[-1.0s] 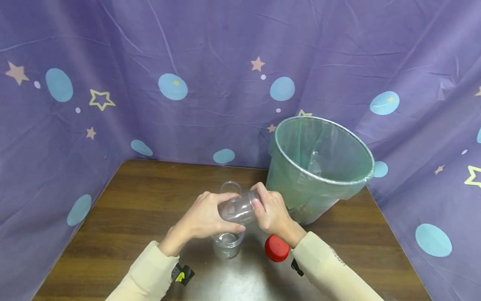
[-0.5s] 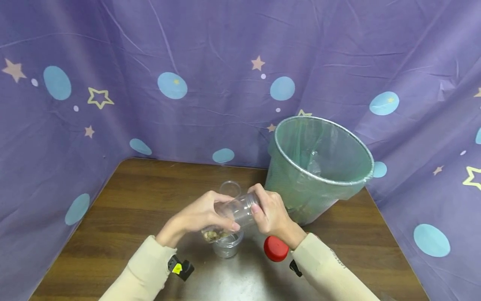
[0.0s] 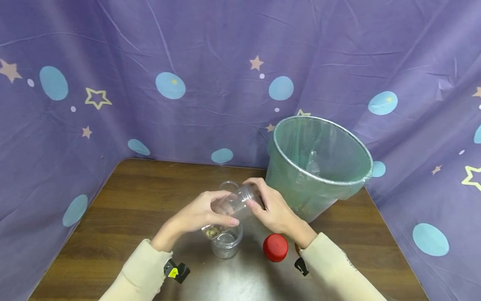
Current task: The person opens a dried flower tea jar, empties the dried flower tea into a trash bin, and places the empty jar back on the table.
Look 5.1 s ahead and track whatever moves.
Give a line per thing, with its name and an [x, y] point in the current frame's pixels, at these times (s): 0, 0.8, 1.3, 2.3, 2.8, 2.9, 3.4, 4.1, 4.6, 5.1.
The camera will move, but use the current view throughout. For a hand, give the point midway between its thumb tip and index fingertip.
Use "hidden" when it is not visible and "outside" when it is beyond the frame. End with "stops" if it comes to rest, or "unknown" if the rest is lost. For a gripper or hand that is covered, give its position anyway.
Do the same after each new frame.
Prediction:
right hand: [239, 193] [242, 190] [240, 193] [243, 182] [241, 189] [240, 190] [238, 190] [239, 195] [244, 186] [242, 190]

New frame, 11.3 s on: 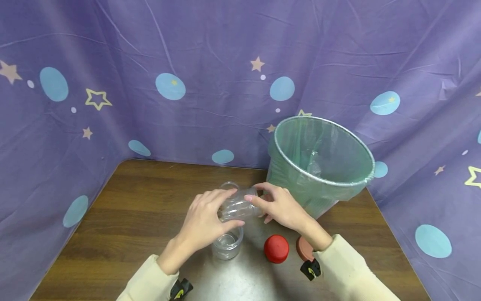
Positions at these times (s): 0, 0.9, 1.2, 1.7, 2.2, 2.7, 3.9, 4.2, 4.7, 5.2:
clear plastic jar of dried flower tea: [235, 207] [231, 205] [230, 204] [230, 204] [225, 202] stops
small clear jar lid: [259, 201] [253, 196] [252, 196] [255, 196] [257, 196] [256, 204] [255, 219] [253, 221] stops
left hand: [235, 206] [231, 203] [230, 202] [228, 202] [223, 201] stops
right hand: [243, 194] [240, 195] [240, 192] [244, 190] [246, 195] [245, 203] [246, 217] stops

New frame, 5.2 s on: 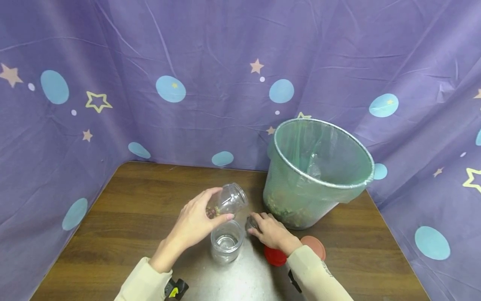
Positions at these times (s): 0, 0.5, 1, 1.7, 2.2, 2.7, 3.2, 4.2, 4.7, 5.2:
clear plastic jar of dried flower tea: [225, 202] [224, 202] [224, 201] [225, 201] [226, 201] [227, 201] [227, 199] [221, 197] [223, 195] [221, 190]
left hand: [222, 202] [221, 201] [220, 200] [221, 201] [222, 200] [224, 201] [224, 200] [216, 193] [217, 190] [215, 187]
right hand: [244, 222] [242, 222] [241, 227] [241, 231] [240, 229] [240, 229] [242, 227] [245, 214] [246, 203] [250, 186]

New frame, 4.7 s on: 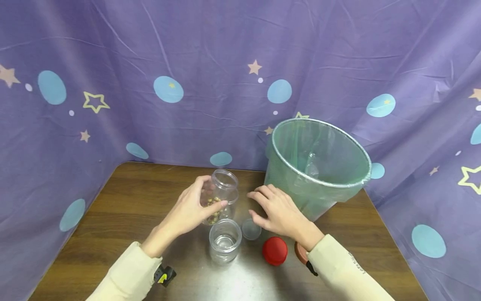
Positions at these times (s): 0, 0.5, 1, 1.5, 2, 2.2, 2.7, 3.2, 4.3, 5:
clear plastic jar of dried flower tea: [221, 195] [219, 191] [222, 175] [223, 165] [226, 157] [230, 154] [233, 150] [240, 147] [252, 139] [266, 136]
left hand: [215, 190] [214, 187] [218, 176] [220, 165] [225, 157] [228, 154] [231, 149] [234, 147] [246, 141] [260, 136]
right hand: [244, 203] [248, 186] [265, 159] [304, 135] [335, 132] [343, 130] [362, 138] [362, 158] [362, 166] [363, 167]

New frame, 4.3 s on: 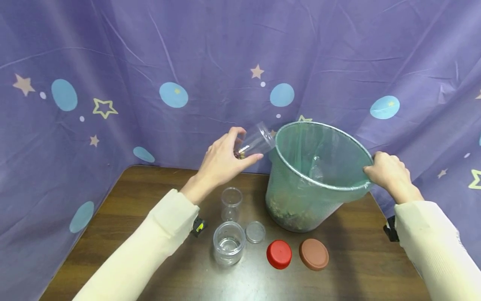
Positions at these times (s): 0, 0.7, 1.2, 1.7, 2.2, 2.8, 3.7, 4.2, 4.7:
clear plastic jar of dried flower tea: [254, 142] [268, 138] [275, 140] [277, 141] [284, 142] [290, 145] [292, 147] [286, 145] [287, 145]
left hand: [248, 144] [263, 139] [269, 141] [266, 140] [271, 138] [276, 136] [280, 137] [269, 139] [270, 140]

